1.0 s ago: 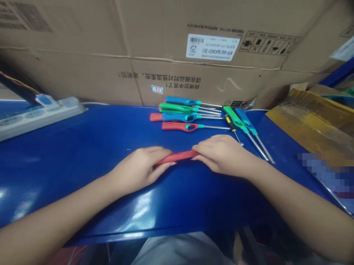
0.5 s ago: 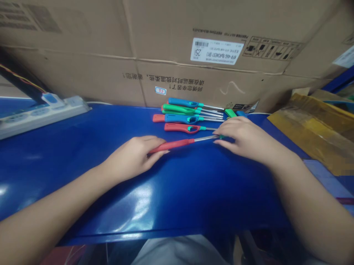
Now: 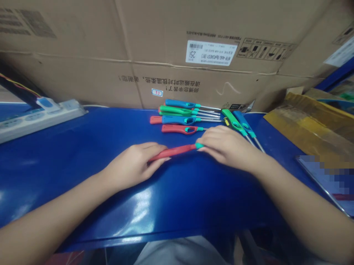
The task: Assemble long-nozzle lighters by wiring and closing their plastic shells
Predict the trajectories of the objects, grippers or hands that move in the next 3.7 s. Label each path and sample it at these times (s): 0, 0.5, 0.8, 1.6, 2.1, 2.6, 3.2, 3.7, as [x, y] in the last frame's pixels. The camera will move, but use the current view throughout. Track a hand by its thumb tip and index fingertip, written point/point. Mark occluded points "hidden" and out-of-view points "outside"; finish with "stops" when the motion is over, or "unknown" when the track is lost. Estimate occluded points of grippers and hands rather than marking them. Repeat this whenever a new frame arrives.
red long-nozzle lighter: [181, 150] [178, 159] [180, 159] [186, 163] [193, 173] [189, 175] [204, 171] [204, 171]
small teal nozzle collar: [199, 146] [195, 156] [197, 156] [206, 157] hidden hidden hidden hidden
black and yellow screwdriver: [228, 126] [228, 126] [228, 126] [237, 127] [138, 146] [121, 144] [203, 139] [201, 144]
tiny metal screw: hidden [128, 153] [128, 153] [128, 153] [128, 153] [124, 150] [182, 160] [179, 167]
left hand: [167, 159]/[168, 156] [170, 167]/[163, 173] [172, 167]/[172, 163] [164, 173]/[168, 164] [179, 188]/[179, 176] [175, 190]/[182, 177] [183, 175]/[182, 154] [179, 172]/[180, 172]
right hand: [201, 148]/[199, 145] [197, 156]/[194, 158] [196, 158]/[198, 162] [227, 121]/[231, 123] [160, 132]/[167, 127] [148, 136]/[150, 128] [213, 117]/[215, 126] [210, 120]/[212, 131]

